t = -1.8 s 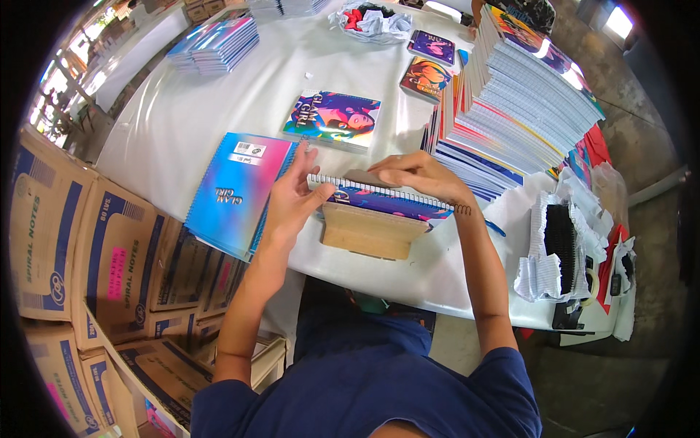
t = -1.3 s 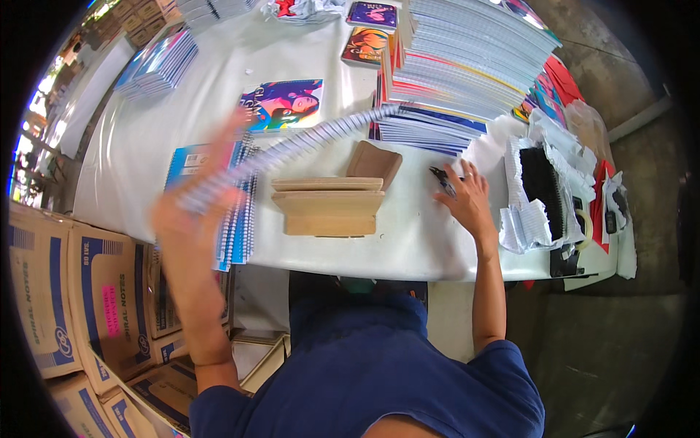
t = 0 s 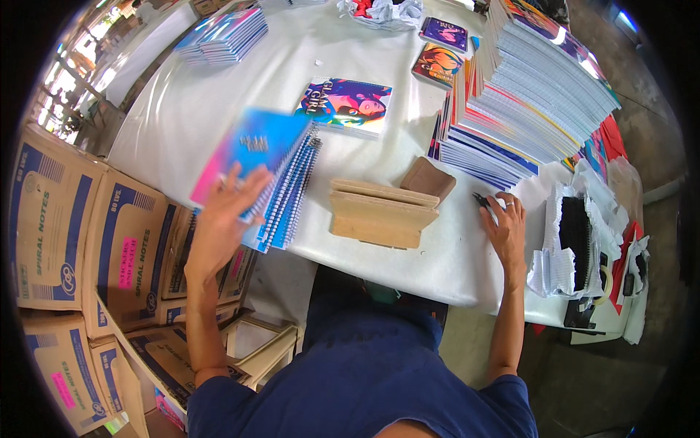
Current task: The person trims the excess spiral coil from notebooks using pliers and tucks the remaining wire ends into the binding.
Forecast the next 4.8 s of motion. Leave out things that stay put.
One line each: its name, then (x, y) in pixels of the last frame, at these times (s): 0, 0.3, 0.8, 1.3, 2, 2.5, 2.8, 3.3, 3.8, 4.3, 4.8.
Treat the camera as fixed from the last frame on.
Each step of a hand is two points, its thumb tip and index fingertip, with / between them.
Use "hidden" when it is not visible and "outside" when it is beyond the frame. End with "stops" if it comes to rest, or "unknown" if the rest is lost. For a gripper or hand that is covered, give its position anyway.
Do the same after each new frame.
Glam Girl spiral notebook: (345, 104) (345, 104) (349, 101) (354, 100) (375, 84) (426, 190) (399, 192) (432, 192) (432, 192) (432, 192) (391, 188)
blue-handled pliers: (485, 204) (505, 214) stops
black spiral coil: hidden hidden hidden hidden hidden hidden hidden hidden hidden (577, 206) (497, 213)
left hand: (260, 225)/(267, 176) (277, 220)/(276, 163) (296, 192)/(302, 160) (285, 191)/(290, 161) (306, 135)/(250, 94) (363, 187)/(351, 133) (359, 206)/(325, 151) (322, 176)/(281, 132) (329, 168)/(303, 115) (408, 184)/(409, 123) (449, 206)/(462, 171)
right hand: (493, 206)/(494, 192) (395, 133)/(404, 139) (377, 121)/(385, 124) (374, 120)/(384, 121) (425, 115)/(432, 104) (437, 227)/(439, 207) (433, 232)/(446, 197) (553, 217)/(559, 220) (559, 211)/(561, 209) (566, 191)/(565, 184) (475, 203)/(472, 199)

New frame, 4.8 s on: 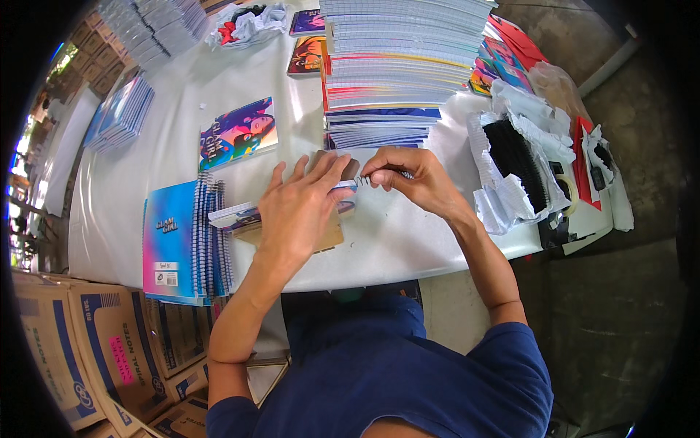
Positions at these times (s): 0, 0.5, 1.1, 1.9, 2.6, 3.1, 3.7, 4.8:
brown rectangular pad: (339, 165) (339, 165) (371, 173) (333, 178) (306, 180) (295, 171) (313, 190) (284, 176)
black spiral coil: (399, 178) (398, 202) (384, 188) (365, 190) (356, 189) (350, 175) (346, 168) (323, 186)
left hand: (347, 194)/(344, 154) (367, 218)/(363, 182) (345, 203)/(314, 130) (320, 209)/(283, 139) (293, 214)/(248, 151) (283, 209)/(242, 153) (278, 210)/(263, 166) (253, 211)/(180, 178)
right hand: (369, 180)/(365, 177) (381, 208)/(378, 214) (386, 162)/(352, 160) (355, 173)/(332, 174) (329, 165)/(308, 173) (320, 178)/(292, 163) (353, 226)/(309, 194) (291, 166)/(290, 176)

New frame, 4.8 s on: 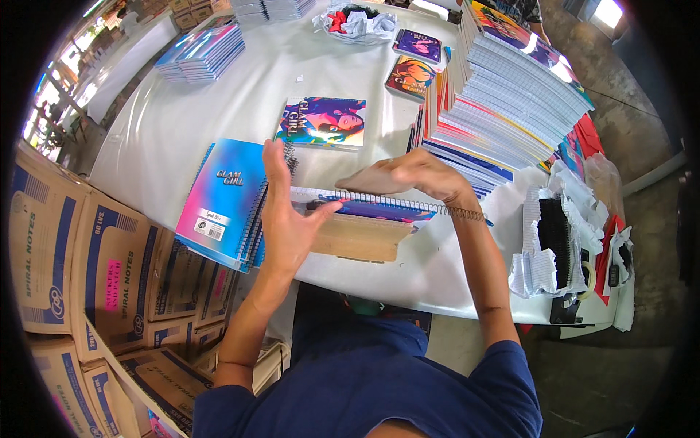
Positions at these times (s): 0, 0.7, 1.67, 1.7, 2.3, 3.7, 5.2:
Glam Girl spiral notebook: (363, 207) (362, 206) (345, 181) (363, 194) (343, 191) (218, 175) (230, 191)
Glam Girl spiral notebook: (322, 122) (322, 122) (322, 122) (322, 122) (322, 122) (322, 122) (324, 101)
blue-handled pliers: (487, 221) (487, 221) (487, 221) (474, 218) (455, 261) (449, 209) hidden
brown rectangular pad: (374, 181) (357, 175) (404, 189) stops
black spiral coil: (407, 204) (385, 198) (352, 173) (368, 192) (384, 200) (218, 163) (265, 200)
left hand: (333, 200)/(281, 138) (314, 198)/(279, 154) (310, 214)/(312, 140) (332, 245)/(336, 171) (376, 236)/(379, 196) (183, 205)/(168, 168) (229, 157)/(208, 113)
right hand: (389, 175)/(377, 183) (368, 175)/(357, 178) (436, 232)/(444, 201) (444, 233)/(455, 203) (454, 229)/(460, 215) (446, 213)/(451, 193) (368, 106)/(376, 103)

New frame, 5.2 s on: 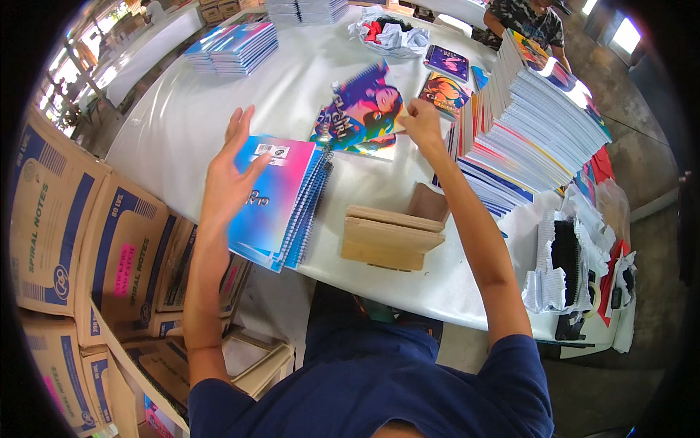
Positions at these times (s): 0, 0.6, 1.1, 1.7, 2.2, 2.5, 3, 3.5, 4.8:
Glam Girl spiral notebook: (359, 109) (433, 216) (399, 217) (402, 215) (402, 215) (396, 215) (397, 218) (390, 228) (399, 221)
brown rectangular pad: (428, 203) (428, 203) (428, 203) (428, 203) (428, 203) (428, 203) (428, 203) (424, 201) (437, 215)
black spiral coil: hidden hidden hidden hidden (505, 231) (499, 231) (493, 244) (478, 254) (474, 239)
left hand: (271, 155)/(251, 109) (389, 205)/(400, 187) (350, 226)/(305, 168) (334, 210)/(290, 163) (451, 232)/(460, 185) (451, 228)/(462, 196) (450, 235)/(464, 201) (456, 266)/(481, 226) (421, 233)/(435, 168)
right hand: (400, 119)/(408, 117) (450, 245)/(454, 245) (511, 230)/(509, 212) (553, 231)/(553, 226) (487, 229)/(487, 216) (476, 227)/(478, 214) (473, 241)/(476, 235) (427, 217)/(429, 205) (473, 209)/(455, 216)

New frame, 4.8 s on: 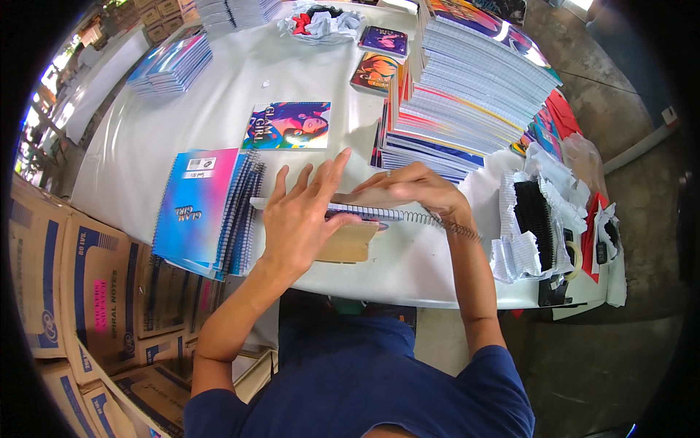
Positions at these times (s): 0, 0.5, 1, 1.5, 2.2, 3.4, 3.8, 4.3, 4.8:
Glam Girl spiral notebook: (326, 211) (330, 210) (333, 207) (332, 205) (333, 205) (301, 189) (298, 191) (276, 167) (194, 194)
blue-handled pliers: (442, 205) (442, 205) (442, 205) (442, 205) (442, 205) (370, 250) (369, 243) (405, 203) (430, 204)
brown rectangular pad: (370, 197) (347, 193) (328, 188) (323, 176) (309, 183) (352, 185) stops
black spiral coil: (413, 217) (398, 209) (383, 202) (364, 198) (342, 198) (349, 193) (345, 193) (276, 151) (225, 201)
left hand: (353, 219)/(348, 149) (334, 218)/(320, 148) (310, 213)/(287, 143) (291, 202)/(238, 159) (279, 198)/(248, 163) (337, 229)/(340, 191) (330, 228)/(333, 185) (251, 188)/(252, 140) (218, 268)/(212, 220)
right hand: (405, 184)/(389, 196) (354, 194)/(350, 194) (355, 172)/(347, 184) (335, 172)/(329, 180) (312, 191)/(313, 185) (367, 264)/(358, 239) (368, 258)/(364, 228) (402, 210)/(395, 189) (357, 152)/(333, 133)

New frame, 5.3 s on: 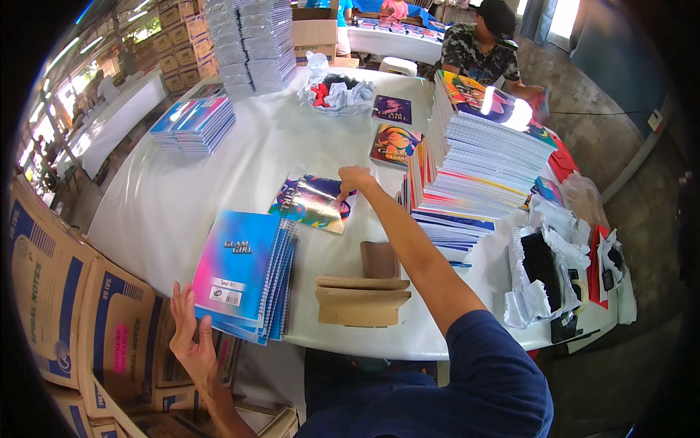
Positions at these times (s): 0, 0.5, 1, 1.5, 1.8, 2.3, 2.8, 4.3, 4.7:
Glam Girl spiral notebook: (314, 201) (333, 194) (407, 265) (370, 279) (371, 278) (371, 278) (358, 277) (362, 280) (365, 279)
brown rectangular pad: (378, 260) (378, 260) (378, 260) (378, 260) (378, 260) (378, 260) (378, 260) (423, 265) (410, 269)
black spiral coil: hidden hidden hidden hidden hidden (544, 246) (471, 274) (443, 280) (437, 282)
left hand: (207, 315)/(192, 289) (274, 220)/(227, 186) (374, 274)/(379, 243) (331, 284)/(290, 243) (314, 279)/(272, 241) (304, 275)/(270, 237) (421, 282)/(422, 248) (413, 289)/(415, 230) (400, 289)/(401, 230)
right hand: (338, 204)/(344, 185) (373, 186)/(370, 161) (426, 285)/(427, 277) (459, 276)/(449, 260) (518, 252)/(522, 251) (535, 240)/(539, 241) (448, 272)/(444, 261) (437, 268)/(423, 262) (428, 275)/(410, 265)

